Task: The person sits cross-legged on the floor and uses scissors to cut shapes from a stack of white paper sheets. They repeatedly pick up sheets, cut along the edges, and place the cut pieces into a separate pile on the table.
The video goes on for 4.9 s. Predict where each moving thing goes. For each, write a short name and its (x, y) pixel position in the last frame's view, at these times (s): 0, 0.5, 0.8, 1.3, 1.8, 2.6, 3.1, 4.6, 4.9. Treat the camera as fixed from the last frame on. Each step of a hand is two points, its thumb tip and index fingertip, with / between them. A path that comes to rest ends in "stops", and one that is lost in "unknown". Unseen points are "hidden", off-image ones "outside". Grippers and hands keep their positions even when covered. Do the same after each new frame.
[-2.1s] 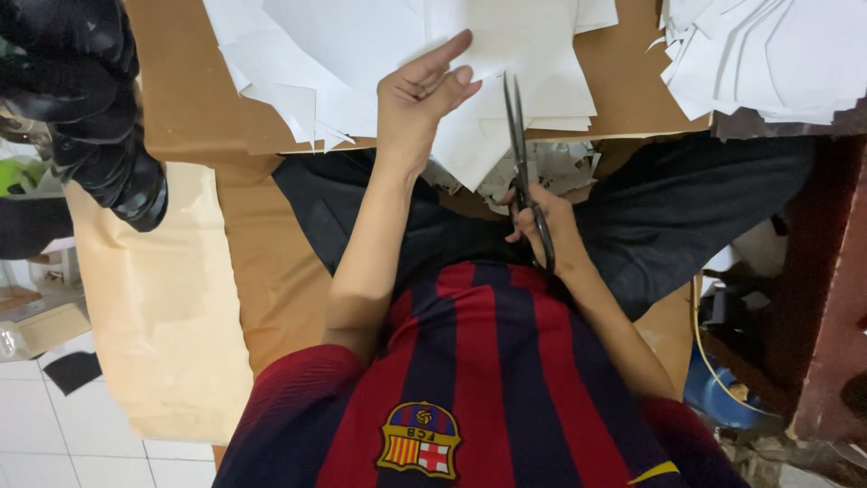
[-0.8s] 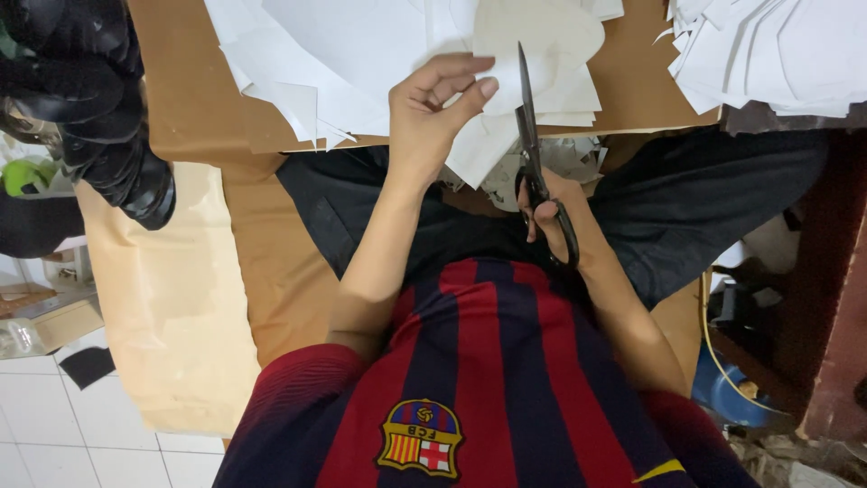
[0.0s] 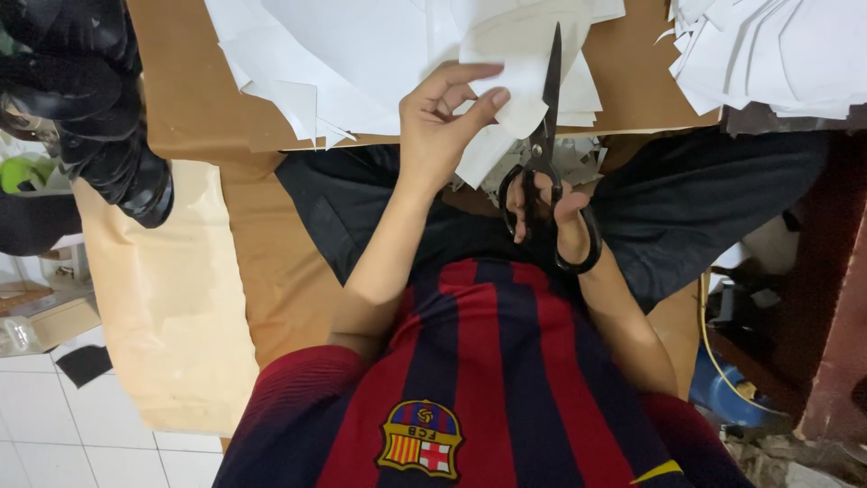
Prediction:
black scissors: (545, 149) (548, 147) (550, 149) (547, 151) (549, 153) (553, 151) (558, 150) (591, 40) (591, 39)
small rounded white paper piece: (526, 61) (521, 69) (521, 75) (512, 81) (519, 113) (517, 126) (558, 129) outside outside
left hand: (502, 94)/(496, 74) (510, 105)/(501, 65) (515, 110)/(500, 68) (501, 94)/(468, 39) (518, 86)/(510, 92) (520, 95)/(514, 98) (528, 106)/(535, 100) outside/(524, 17) outside
right hand: (582, 203)/(517, 207) (565, 204)/(515, 200) (554, 211)/(522, 208) (559, 208)/(526, 213) (571, 205)/(514, 197) (579, 201)/(527, 177) (582, 200)/(531, 184) (569, 78)/(595, 83) (568, 79)/(597, 82)

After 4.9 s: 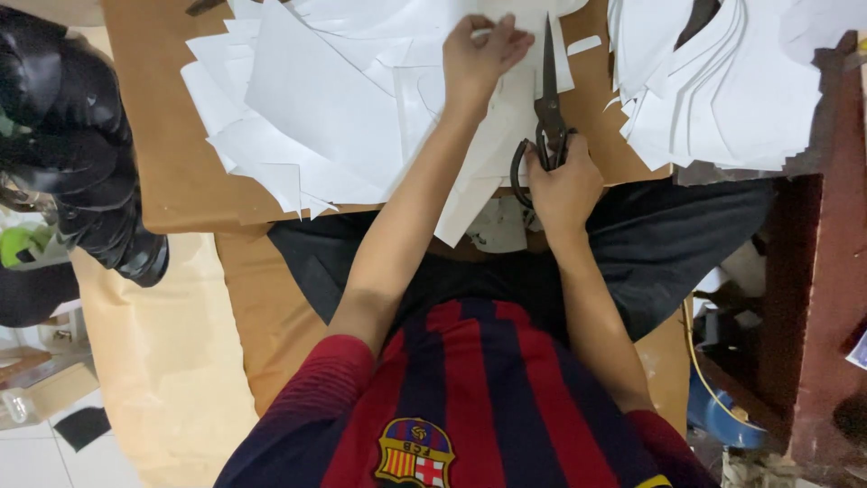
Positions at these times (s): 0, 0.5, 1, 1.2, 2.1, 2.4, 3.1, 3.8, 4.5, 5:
black scissors: (549, 111) (582, 115) (579, 156) (585, 161) (535, 211) (535, 215) (542, 218) (534, 202) (520, 195) (510, 204)
small rounded white paper piece: (499, 11) hidden hidden hidden hidden hidden hidden (519, 26) stops
white paper piece with traced outline: hidden (478, 121) (449, 99) (493, 150) (486, 184) (489, 178) (490, 187) (457, 122) (469, 136) (450, 109)
left hand: (508, 20)/(497, 34) (514, 148)/(475, 119) (426, 105)/(403, 88) (462, 151)/(428, 178) (498, 186)/(490, 203) (494, 190)/(495, 205) (502, 192)/(496, 202) (408, 114)/(393, 99) (494, 196)/(501, 179) (488, 173)/(479, 134)
right hand: (532, 146)/(559, 146) (550, 144)/(574, 131) (551, 172)/(555, 169) (542, 175)/(559, 163) (511, 254)/(506, 212) (532, 252)/(503, 204) (518, 254)/(519, 273) (547, 251)/(506, 259) (540, 221)/(500, 249) (535, 226)/(489, 254)

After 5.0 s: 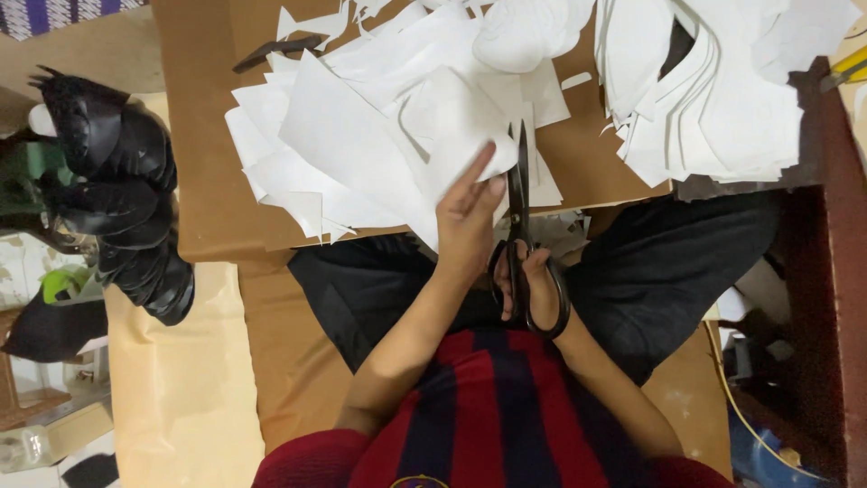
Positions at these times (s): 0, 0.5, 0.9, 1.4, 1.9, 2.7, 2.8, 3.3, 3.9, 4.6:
black scissors: (520, 224) (516, 225) (527, 220) (525, 227) (523, 230) (539, 221) (540, 223) (536, 222) stops
white paper piece with traced outline: (461, 129) (465, 138) (483, 149) (479, 134) (471, 139) (494, 168) (497, 168) (484, 165) (481, 168) (473, 166)
left hand: (497, 184)/(487, 151) (493, 171)/(471, 145) (509, 190)/(491, 165) (498, 174)/(481, 143) (494, 174)/(479, 138) (508, 208)/(494, 158) (511, 208)/(496, 160) (498, 198)/(487, 152) (495, 198)/(487, 153) (484, 180)/(467, 133)
right hand: (545, 243)/(502, 273) (507, 251)/(491, 256) (526, 250)/(503, 205) (526, 273)/(511, 278) (522, 282)/(516, 291) (539, 265)/(518, 212) (544, 272)/(508, 232) (537, 276)/(519, 277) stops

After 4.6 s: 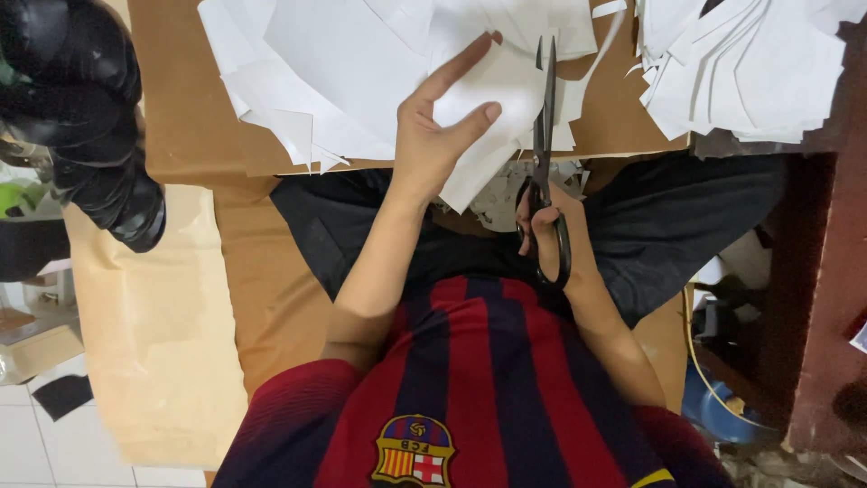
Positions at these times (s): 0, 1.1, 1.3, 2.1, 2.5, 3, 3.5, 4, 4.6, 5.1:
black scissors: (543, 163) (532, 190) (526, 186) (530, 185) (533, 178) (530, 181) (531, 176) (545, 162) (534, 165) (526, 165)
white paper piece with traced outline: (488, 88) (474, 92) (483, 106) (487, 121) (499, 140) (484, 144) (478, 154) (502, 120) (486, 76) (466, 100)
left hand: (498, 105)/(484, 46) (487, 110)/(466, 11) (497, 128)/(491, 27) (498, 102)/(490, 43) (510, 101)/(503, 79) (506, 85)/(464, 120) (517, 101)/(477, 132) (528, 138)/(492, 97) (520, 129)/(507, 112) (503, 112)/(470, 81)
right hand: (547, 214)/(519, 219) (523, 233)/(520, 242) (537, 241)/(501, 211) (523, 233)/(519, 244) (541, 232)/(507, 213) (532, 234)/(512, 239) (550, 233)/(509, 230) (560, 208)/(509, 213) (538, 210)/(498, 211) (523, 218)/(502, 179)

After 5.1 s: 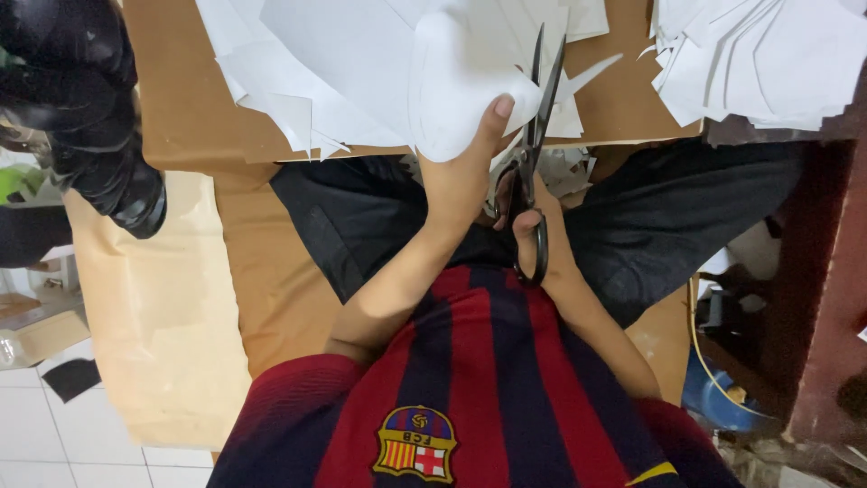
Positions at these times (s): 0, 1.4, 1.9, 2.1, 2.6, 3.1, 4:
black scissors: (530, 156) (532, 141) (532, 135) (544, 124) (632, 84) (536, 188) (545, 176)
white paper piece with traced outline: (467, 88) (480, 56) (482, 44) (486, 52) (535, 79) (518, 29) (567, 67)
left hand: (507, 102)/(472, 68) (509, 88)/(492, 46) (510, 78)/(492, 36) (504, 106)/(495, 45) (495, 119)/(490, 56) (499, 71)/(496, 20) (527, 122)/(531, 64)
right hand: (526, 212)/(505, 170) (526, 190)/(516, 188) (518, 164)/(525, 185) (543, 152)/(530, 164) (556, 123)/(569, 115) (533, 235)/(510, 210) (546, 234)/(522, 200)

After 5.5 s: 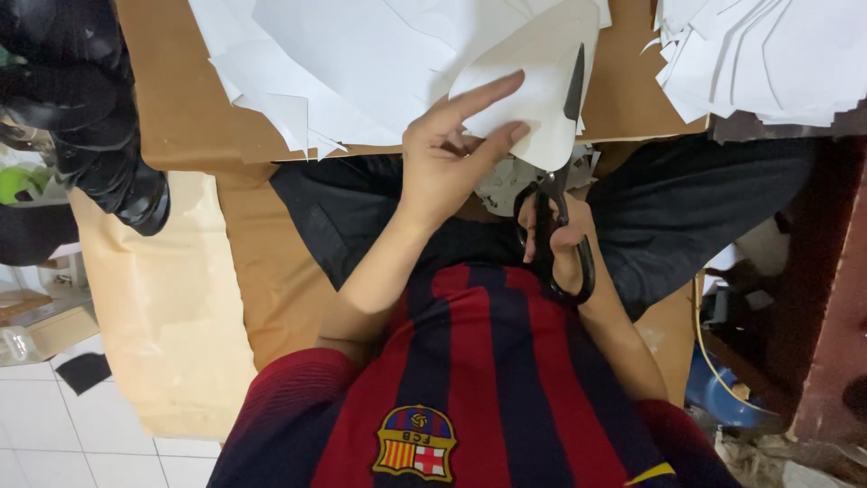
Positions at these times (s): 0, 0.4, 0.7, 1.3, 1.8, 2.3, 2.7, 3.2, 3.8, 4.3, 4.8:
black scissors: (557, 179) (557, 179) (554, 182) (549, 176) (549, 172) (561, 118) (572, 103) (571, 110) (597, 81) (657, 38) (527, 111)
white paper piece with traced outline: (531, 88) (532, 88) (519, 95) (519, 152) (557, 143) (519, 62) outside hidden hidden hidden hidden
large white paper sheet: (359, 52) (359, 52) (359, 52) (359, 52) (359, 52) (359, 52) (359, 52) (359, 52) (359, 52) (390, 65) (416, 75)
curved white paper offcut: hidden hidden hidden hidden hidden hidden hidden (535, 78) (544, 74) (594, 36) (615, 48)
left hand: (519, 131)/(512, 84) (521, 132)/(509, 84) (503, 127)/(482, 71) (518, 112)/(507, 116) (524, 114)/(535, 90) (477, 71)/(483, 52) (519, 5)/outside (498, 62)/(461, 16) (506, 131)/(507, 100) (407, 96)/(322, 79) (460, 139)/(450, 156)
right hand: (573, 240)/(524, 224) (557, 243)/(528, 226) (560, 242)/(534, 234) (567, 239)/(517, 207) (553, 225)/(520, 216) (545, 144)/(540, 174) (558, 123)/(552, 159) (558, 130)/(550, 166) (556, 114)/(582, 105) (595, 79)/(637, 78) (489, 154)/(525, 149)

